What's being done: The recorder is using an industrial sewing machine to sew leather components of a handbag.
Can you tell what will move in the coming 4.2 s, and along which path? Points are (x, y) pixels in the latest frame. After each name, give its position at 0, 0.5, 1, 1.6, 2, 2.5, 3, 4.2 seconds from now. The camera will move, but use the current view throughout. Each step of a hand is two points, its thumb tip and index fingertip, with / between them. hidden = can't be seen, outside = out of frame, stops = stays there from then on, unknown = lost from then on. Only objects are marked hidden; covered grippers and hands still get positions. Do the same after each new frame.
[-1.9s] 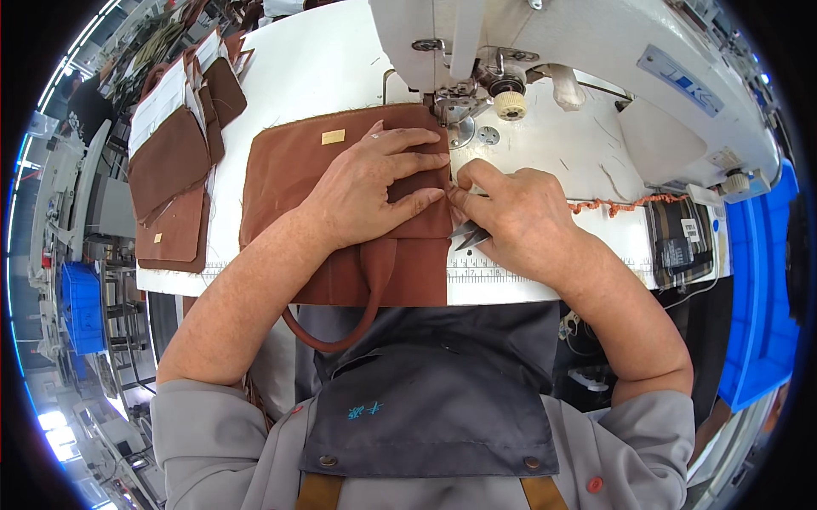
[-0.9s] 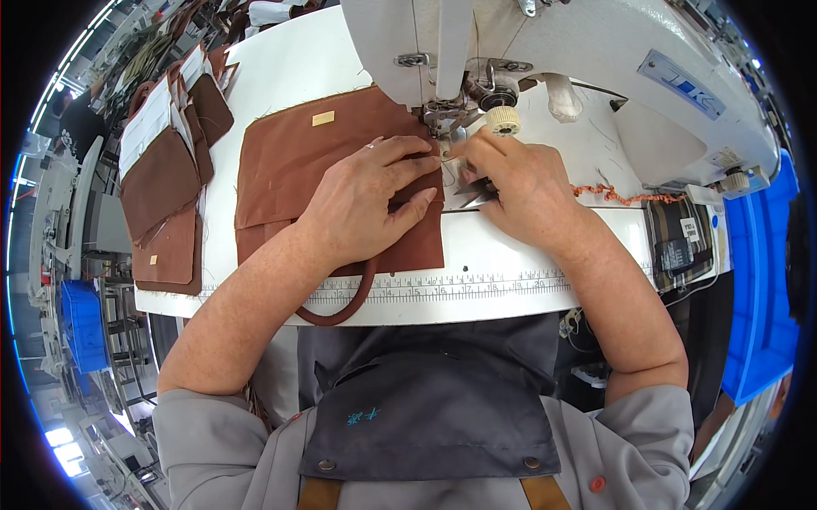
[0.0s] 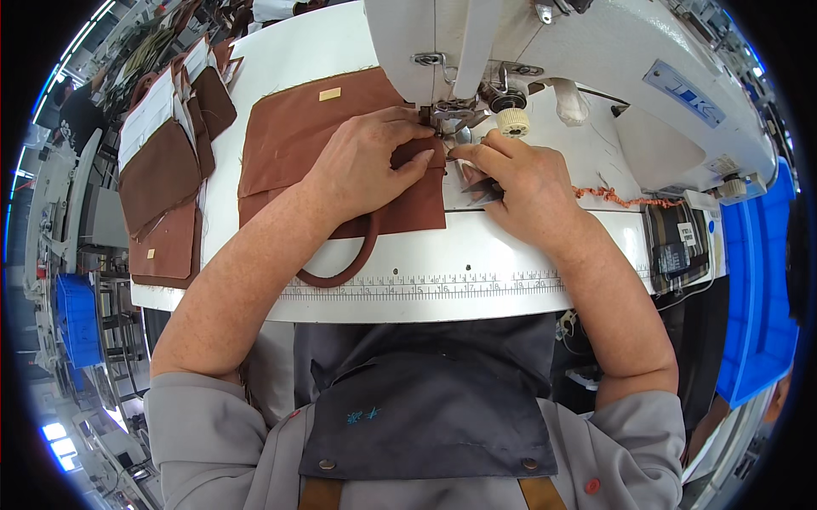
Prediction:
brown leather bag panel with handle: (338, 159) (343, 155) (341, 156) (336, 135) (332, 134) (322, 224) (322, 224) (155, 384)
black thread snips on orange cord: (484, 190) (476, 214) (482, 211) (482, 190) (489, 176) (496, 151) (496, 150) (524, 130)
left hand: (420, 159)/(424, 132) (410, 171)/(431, 158) (408, 215)/(437, 161) (416, 164)/(425, 126) (410, 167)/(422, 118) (409, 498)/(442, 433) outside (125, 413)/(132, 400)
right hand: (482, 188)/(460, 155) (475, 210)/(449, 186) (464, 207)/(455, 169) (464, 187)/(457, 149) (480, 179)/(465, 147) (479, 151)/(470, 127) (489, 152)/(471, 123) (508, 130)/(494, 111)

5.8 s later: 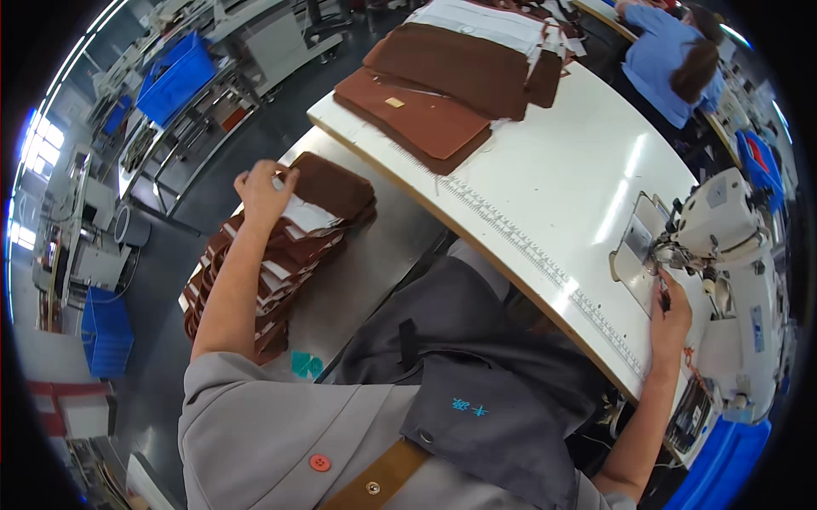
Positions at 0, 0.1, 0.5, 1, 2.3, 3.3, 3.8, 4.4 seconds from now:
brown leather bag panel with handle: (460, 54) (460, 54) (464, 52) (451, 45) (432, 28) (457, 51) (436, 45) (527, 253)
black thread snips on orange cord: (664, 296) (663, 296) (659, 299) (655, 301) (667, 304) (682, 311) stops
left hand: (296, 174)/(284, 178) (304, 135)/(294, 136) (530, 52)/(491, 16) (521, 41)/(496, 21) outside outside/(468, 2) outside (550, 173)/(556, 162)
right hand: (660, 292)/(663, 271) (660, 292)/(663, 271) (653, 303)/(659, 272) (645, 307)/(653, 274) (657, 296)/(667, 281) (460, 99)/(484, 62) (485, 152)/(500, 109) (648, 355)/(651, 348)

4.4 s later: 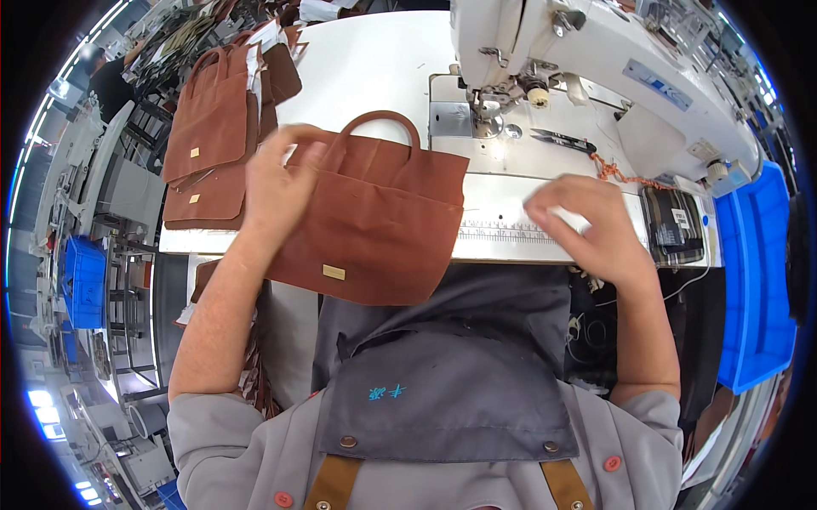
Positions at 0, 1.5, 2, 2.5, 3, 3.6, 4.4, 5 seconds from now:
brown leather bag panel with handle: (364, 219) (379, 214) (383, 210) (387, 194) (391, 192) (392, 191) (389, 196) (388, 196)
black thread snips on orange cord: (564, 140) (564, 140) (553, 139) (490, 144) (482, 159) stops
left hand: (315, 149)/(314, 136) (467, 188)/(456, 179) (455, 184)/(444, 179) (456, 167)/(452, 159) (454, 170)/(449, 164) (451, 172)/(446, 167) (454, 164)/(452, 153) (457, 165)/(460, 150)
right hand: (537, 219)/(535, 209) (768, 295)/(781, 244) (563, 150)/(564, 138) (496, 151)/(493, 133) (491, 165)/(490, 158) (505, 171)/(499, 164) (500, 163)/(494, 153) (492, 164)/(498, 161)

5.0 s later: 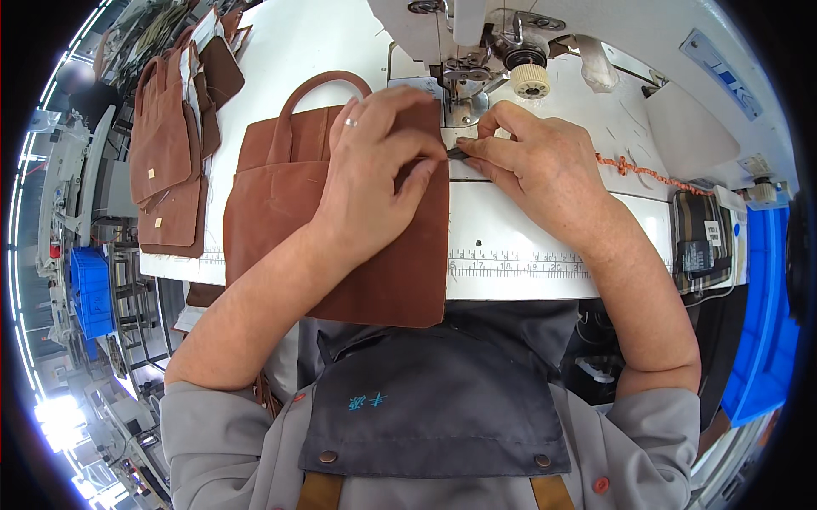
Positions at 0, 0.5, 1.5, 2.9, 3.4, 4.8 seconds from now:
brown leather bag panel with handle: (338, 214) (340, 216) (351, 165) (350, 163) (356, 151) (355, 159)
black thread snips on orange cord: (462, 153) (460, 153) (477, 123) (558, 118) (568, 148) (568, 148)
left hand: (428, 163)/(430, 143) (428, 204)/(434, 156) (448, 135)/(438, 98) (445, 138)/(439, 98) (430, 121)/(430, 88) unknown
right hand: (475, 159)/(485, 154) (480, 160)/(480, 152) (478, 135)/(484, 116) (523, 103)/(538, 111) (669, 235)/(686, 235) (594, 202)/(607, 180)

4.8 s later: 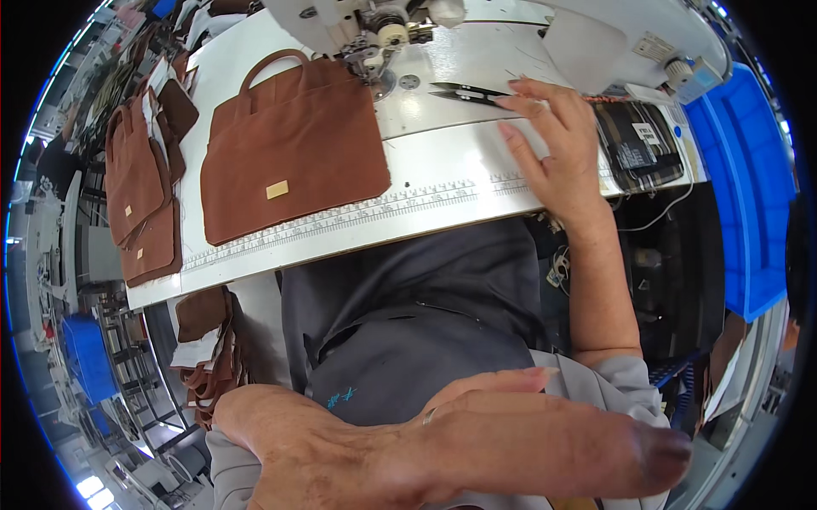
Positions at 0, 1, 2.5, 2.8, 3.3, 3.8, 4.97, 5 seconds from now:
black thread snips on orange cord: (472, 94) (472, 94) (459, 91) (424, 84) (400, 135) (403, 147) stops
right hand: (505, 129)/(508, 105) (658, 178)/(673, 167) (469, 99)/(469, 90) (446, 86)/(439, 75) (406, 129)/(384, 112) (413, 139)/(409, 126) (413, 139)/(405, 120) (413, 138)/(404, 119)

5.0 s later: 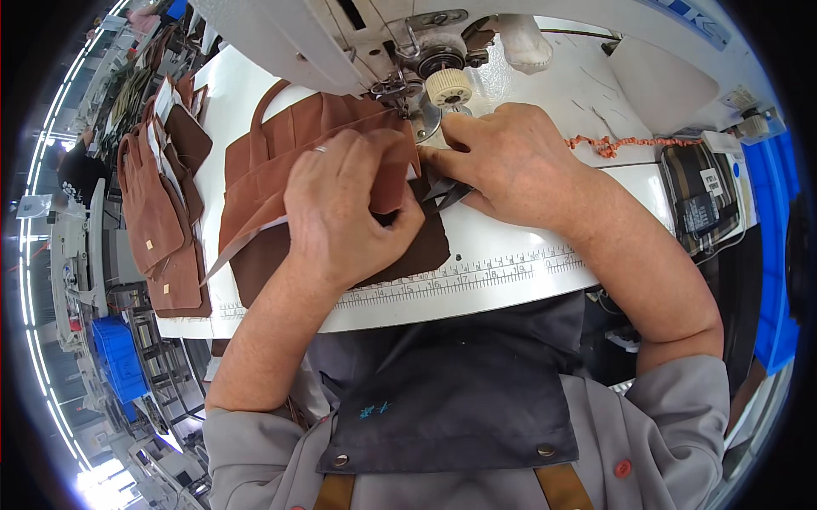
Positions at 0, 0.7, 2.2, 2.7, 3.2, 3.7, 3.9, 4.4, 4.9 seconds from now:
brown leather bag panel with handle: (332, 194) (334, 194) (316, 195) (306, 183) (305, 161) (301, 166) stops
black thread snips on orange cord: (448, 193) (435, 146) (473, 191) (469, 175) (474, 164) (483, 219) (485, 228) (490, 211) (460, 208)
left hand: (377, 179)/(390, 156) (386, 166)/(397, 147) (410, 218)/(410, 170) (405, 202)/(408, 153) (396, 172)/(406, 127) (373, 201)/(387, 180) (395, 227)/(407, 209) (410, 224)/(411, 213) (402, 210)/(401, 199)
right hand: (462, 182)/(452, 160) (447, 153)/(447, 145) (478, 176)/(438, 157) (478, 165)/(426, 140) (481, 156)/(439, 125) (464, 211)/(440, 194) (466, 222)/(445, 204) (469, 215)/(460, 201) (443, 195)/(430, 187)

